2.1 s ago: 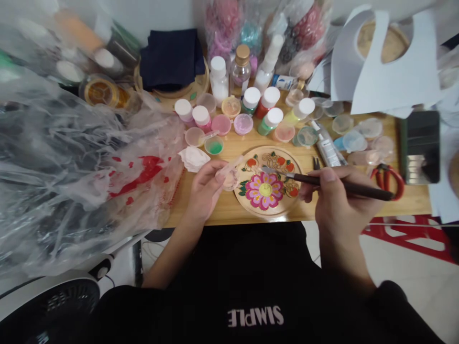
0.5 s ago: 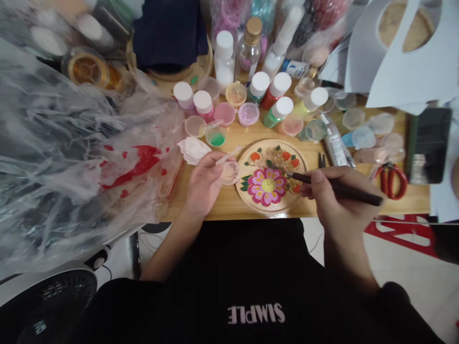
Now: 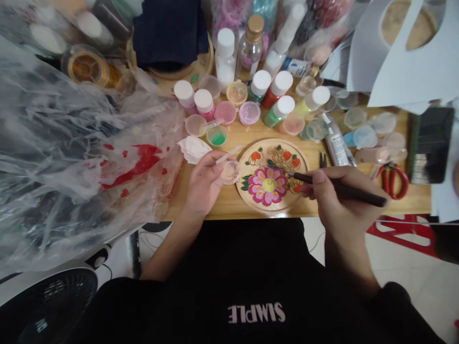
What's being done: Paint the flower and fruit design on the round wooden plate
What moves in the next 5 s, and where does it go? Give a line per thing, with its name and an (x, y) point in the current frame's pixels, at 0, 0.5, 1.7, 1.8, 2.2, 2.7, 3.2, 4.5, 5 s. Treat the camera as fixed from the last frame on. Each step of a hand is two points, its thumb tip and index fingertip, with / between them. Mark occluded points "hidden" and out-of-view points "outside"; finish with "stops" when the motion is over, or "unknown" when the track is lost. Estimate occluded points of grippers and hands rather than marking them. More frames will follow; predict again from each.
palette knife with dark wooden handle: (327, 183) (329, 209) (319, 187) (318, 181) (327, 183) (323, 185) (321, 185) (323, 190) (324, 191)
right hand: (307, 173)/(306, 179) (304, 196)/(304, 193) (307, 184)/(303, 177) (316, 175)/(305, 175) (314, 176)/(316, 177) (307, 180)/(309, 181) (305, 179)/(306, 181) (306, 183)/(305, 184) (307, 183)/(305, 186)

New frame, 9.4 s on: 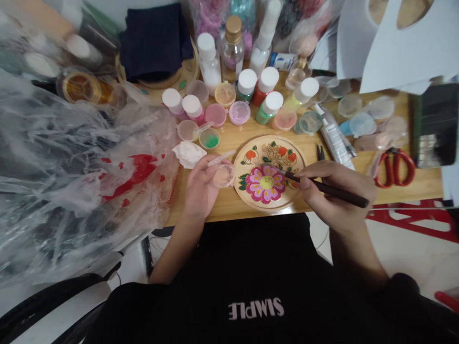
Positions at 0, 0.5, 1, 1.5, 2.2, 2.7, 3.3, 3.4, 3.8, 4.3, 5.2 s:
palette knife with dark wooden handle: (316, 184) (317, 185) (318, 182) (316, 183) (339, 195) (279, 198) (281, 197) (280, 195) (290, 193) (321, 187) (316, 185)
right hand: (299, 178)/(298, 182) (300, 178)/(298, 182) (302, 176)/(302, 181) (300, 177)/(300, 181) (309, 189)/(305, 191) (265, 194)/(259, 202) (265, 194)/(261, 197) (265, 193)/(261, 194) (282, 191)/(277, 190) (306, 184)/(304, 182) (301, 182)/(299, 181)

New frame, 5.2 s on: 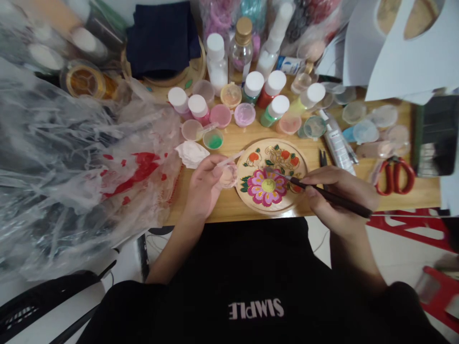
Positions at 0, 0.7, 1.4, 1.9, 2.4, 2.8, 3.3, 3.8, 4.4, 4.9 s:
palette knife with dark wooden handle: (318, 190) (320, 190) (320, 187) (322, 178) (314, 208) (283, 200) (285, 201) (281, 207) (284, 204) (283, 196)
right hand: (304, 187)/(302, 186) (303, 186)/(303, 186) (305, 179)/(305, 187) (301, 171)/(304, 183) (293, 201)/(288, 206) (269, 198)/(264, 199) (271, 198)/(265, 201) (269, 203)/(260, 207) (270, 200)/(264, 204) (268, 193)/(264, 194)

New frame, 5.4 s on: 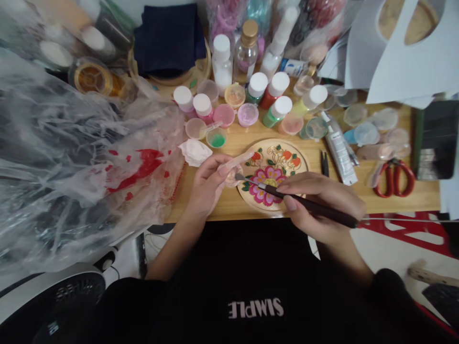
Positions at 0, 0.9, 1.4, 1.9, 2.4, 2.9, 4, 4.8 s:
palette knife with dark wooden handle: (296, 200) (319, 191) (320, 190) (322, 190) (322, 192) (320, 191) (318, 191) (316, 195)
right hand: (281, 197)/(277, 198) (304, 186)/(304, 185) (307, 185)/(305, 184) (305, 186)/(304, 187) (305, 186)/(304, 188) (304, 186)/(303, 188) stops

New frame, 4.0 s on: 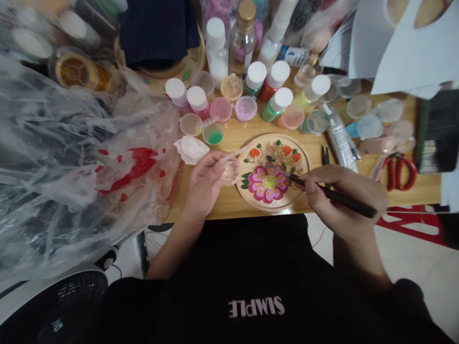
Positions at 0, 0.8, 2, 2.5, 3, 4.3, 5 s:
palette knife with dark wooden handle: (321, 188) (319, 193) (300, 200) (299, 197) (291, 196) (324, 186) (324, 183)
right hand: (306, 183)/(305, 188) (302, 183)/(303, 188) (288, 200)/(287, 200) (279, 195)/(278, 197) (275, 193)/(272, 196) (307, 180)/(304, 181) (307, 176)/(304, 182)

